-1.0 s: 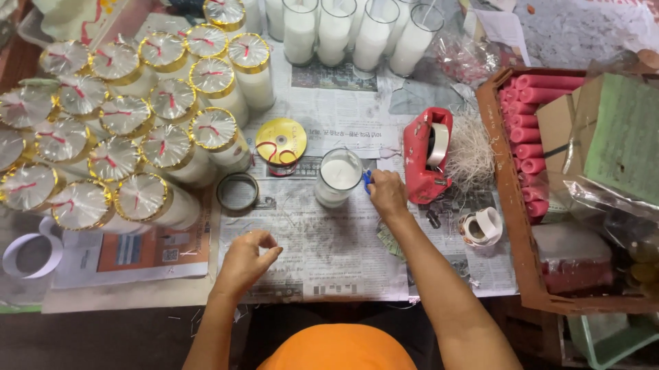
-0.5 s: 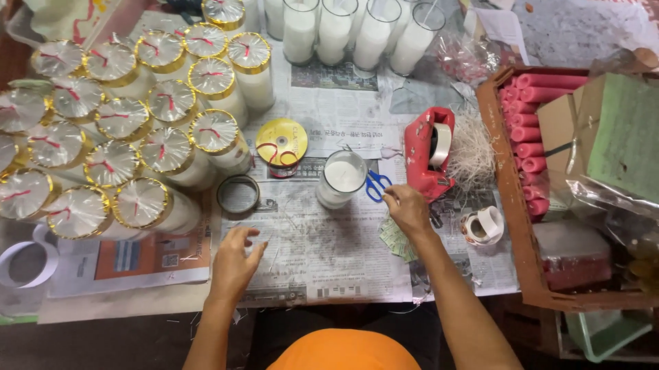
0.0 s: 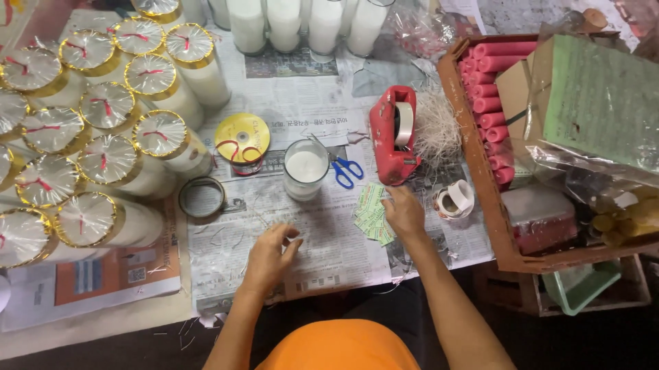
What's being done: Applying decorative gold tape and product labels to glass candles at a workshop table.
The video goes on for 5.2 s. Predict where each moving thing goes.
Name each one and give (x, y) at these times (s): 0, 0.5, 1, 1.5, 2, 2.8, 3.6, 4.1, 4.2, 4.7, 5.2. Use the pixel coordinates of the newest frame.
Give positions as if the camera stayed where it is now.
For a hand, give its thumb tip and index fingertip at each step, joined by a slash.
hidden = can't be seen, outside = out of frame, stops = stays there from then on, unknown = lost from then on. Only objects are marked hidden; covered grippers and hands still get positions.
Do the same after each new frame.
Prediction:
green paper product label: hidden (373, 197) (352, 207) (340, 209) (359, 203) (307, 196) stops
small piece of clear tape: hidden hidden hidden hidden hidden hidden hidden (405, 149) (412, 148) (366, 198) (317, 187)
left hand: (299, 241)/(296, 235) (289, 234)/(286, 225) (342, 215)/(342, 209) (323, 208)/(312, 204) (327, 189)/(303, 165) (273, 174)/(297, 157) (309, 197)/(293, 175) (305, 195)/(289, 171) (305, 194)/(288, 170) (307, 192)/(288, 163) (312, 198)/(291, 170)
right hand: (381, 204)/(384, 190) (371, 208)/(376, 187) (347, 214)/(349, 195) (354, 209)/(355, 205) (374, 204)/(372, 201) (323, 193)/(326, 191) (384, 163)/(383, 160) (410, 151)/(412, 150) (417, 155)/(417, 155) (373, 190)/(372, 189) (318, 188)/(329, 192)

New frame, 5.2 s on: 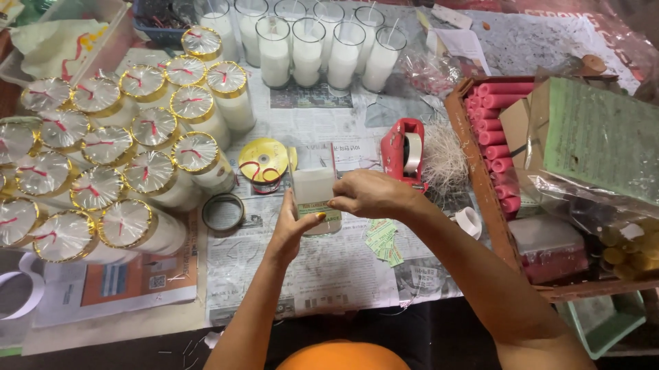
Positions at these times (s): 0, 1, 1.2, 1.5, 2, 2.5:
green paper product label: (317, 211) (313, 210) (320, 213) (319, 209) (334, 200) (339, 195)
small piece of clear tape: hidden (418, 190) (411, 183) (415, 189) (357, 242) (340, 209)
left hand: (326, 214)/(308, 188) (301, 207)/(299, 187) (308, 215)/(303, 193) (308, 217)/(301, 194) (332, 212)/(311, 186) (338, 212)/(295, 174)
right hand: (332, 205)/(342, 210) (429, 185)/(428, 183) (416, 182)/(414, 178) (420, 194)/(418, 193) (369, 224)/(364, 228) (339, 204)/(341, 216)

